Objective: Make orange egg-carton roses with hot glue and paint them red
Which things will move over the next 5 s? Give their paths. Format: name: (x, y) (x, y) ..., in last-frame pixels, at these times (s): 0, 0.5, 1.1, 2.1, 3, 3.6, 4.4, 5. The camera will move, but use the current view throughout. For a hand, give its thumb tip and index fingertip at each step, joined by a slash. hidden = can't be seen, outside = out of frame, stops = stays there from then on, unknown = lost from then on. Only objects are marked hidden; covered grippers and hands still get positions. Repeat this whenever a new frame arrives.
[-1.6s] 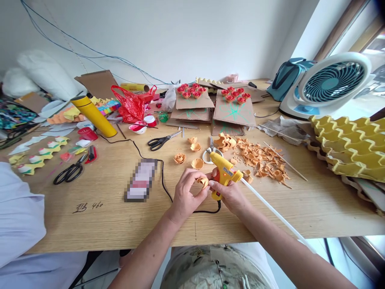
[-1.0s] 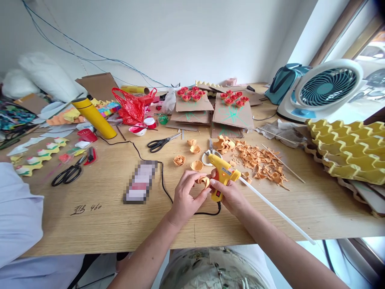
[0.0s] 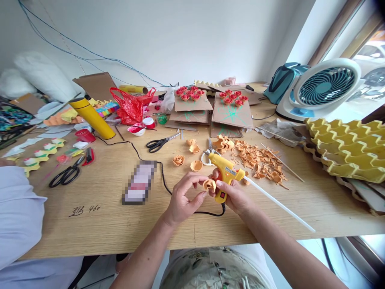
right hand: (216, 183)/(215, 178) (208, 185)/(215, 179) stops

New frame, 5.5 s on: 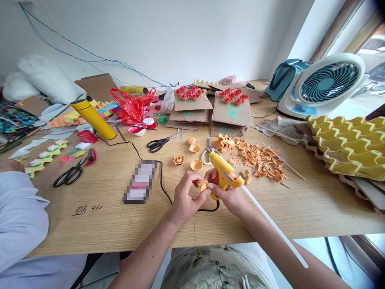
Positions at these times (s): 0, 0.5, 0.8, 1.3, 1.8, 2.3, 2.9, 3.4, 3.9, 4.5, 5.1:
left hand: (205, 187)/(204, 183) (206, 187)/(205, 184) (196, 183)/(196, 174) (185, 170)/(187, 175) (210, 190)/(204, 177) (207, 186)/(202, 176) (207, 186)/(205, 180) (206, 185)/(204, 182) (206, 185)/(206, 181) (207, 186)/(205, 180) (201, 183)/(203, 183)
right hand: (207, 184)/(213, 182) (207, 184)/(213, 182) (208, 184)/(214, 181) (209, 183)/(214, 180) (209, 183)/(214, 178) (208, 182)/(213, 179) (207, 183)/(212, 179) (206, 183)/(212, 180) (206, 182)/(211, 180) (207, 182)/(212, 179) (214, 175)/(213, 174)

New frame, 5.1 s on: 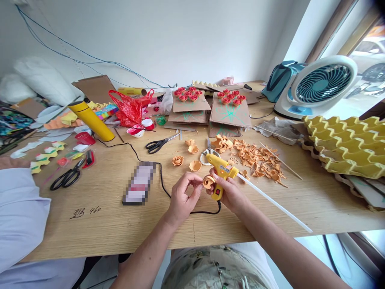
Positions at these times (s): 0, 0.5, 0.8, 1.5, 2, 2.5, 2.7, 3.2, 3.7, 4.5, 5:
yellow hot glue gun: (222, 169) (219, 171) (220, 171) (229, 171) (250, 162) (242, 162) (229, 172) (219, 181) (218, 182) (216, 184) (216, 184)
orange egg-carton rose: (208, 182) (209, 185) (201, 182) (197, 177) (186, 169) (190, 171) stops
left hand: (200, 183)/(202, 183) (209, 190)/(210, 173) (203, 184)/(204, 177) (197, 178)/(197, 173) (189, 173)/(185, 168) (192, 175)/(190, 169) stops
right hand: (212, 175)/(212, 175) (212, 177)/(208, 179) (210, 177)/(210, 181) (210, 181)/(217, 178) (232, 161)/(237, 164) (227, 164)/(226, 169) (215, 175)/(216, 179) (205, 186)/(214, 191) stops

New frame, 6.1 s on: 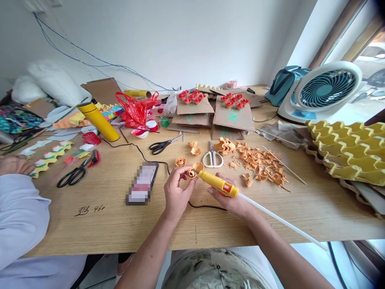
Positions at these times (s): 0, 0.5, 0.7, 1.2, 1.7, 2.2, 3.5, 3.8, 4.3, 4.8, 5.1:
yellow hot glue gun: (219, 184) (220, 184) (220, 184) (219, 185) (218, 186) (226, 173) stops
orange egg-carton rose: (191, 173) (191, 173) (192, 174) (191, 173) (189, 172) (197, 177) (203, 186) stops
left hand: (195, 176)/(192, 169) (195, 176)/(192, 169) (194, 176)/(192, 169) (194, 176)/(192, 170) (192, 176)/(189, 169) (201, 182)/(197, 174) (207, 187)/(204, 185) stops
right hand: (208, 187)/(216, 193) (208, 186)/(217, 194) (208, 186)/(217, 194) (209, 186)/(218, 195) (210, 186)/(220, 194) (210, 180)/(217, 186) (210, 185)/(214, 182) stops

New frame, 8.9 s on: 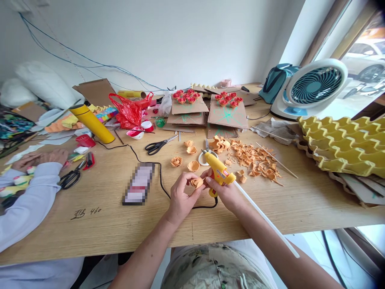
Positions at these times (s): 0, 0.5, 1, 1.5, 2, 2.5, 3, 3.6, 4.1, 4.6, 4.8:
yellow hot glue gun: (218, 170) (227, 162) (227, 158) (227, 157) (225, 163) (221, 164) stops
orange egg-carton rose: (197, 182) (186, 157) (193, 165) (199, 170) (201, 172) stops
left hand: (201, 184)/(198, 181) (191, 160)/(186, 156) (197, 168)/(193, 164) (204, 174)/(201, 169) (204, 174)/(203, 170) (207, 175)/(206, 170) stops
right hand: (205, 178)/(209, 179) (212, 166)/(216, 166) (216, 163)/(215, 164) (224, 158)/(215, 164) (213, 169)/(211, 167) (208, 174)/(206, 170) stops

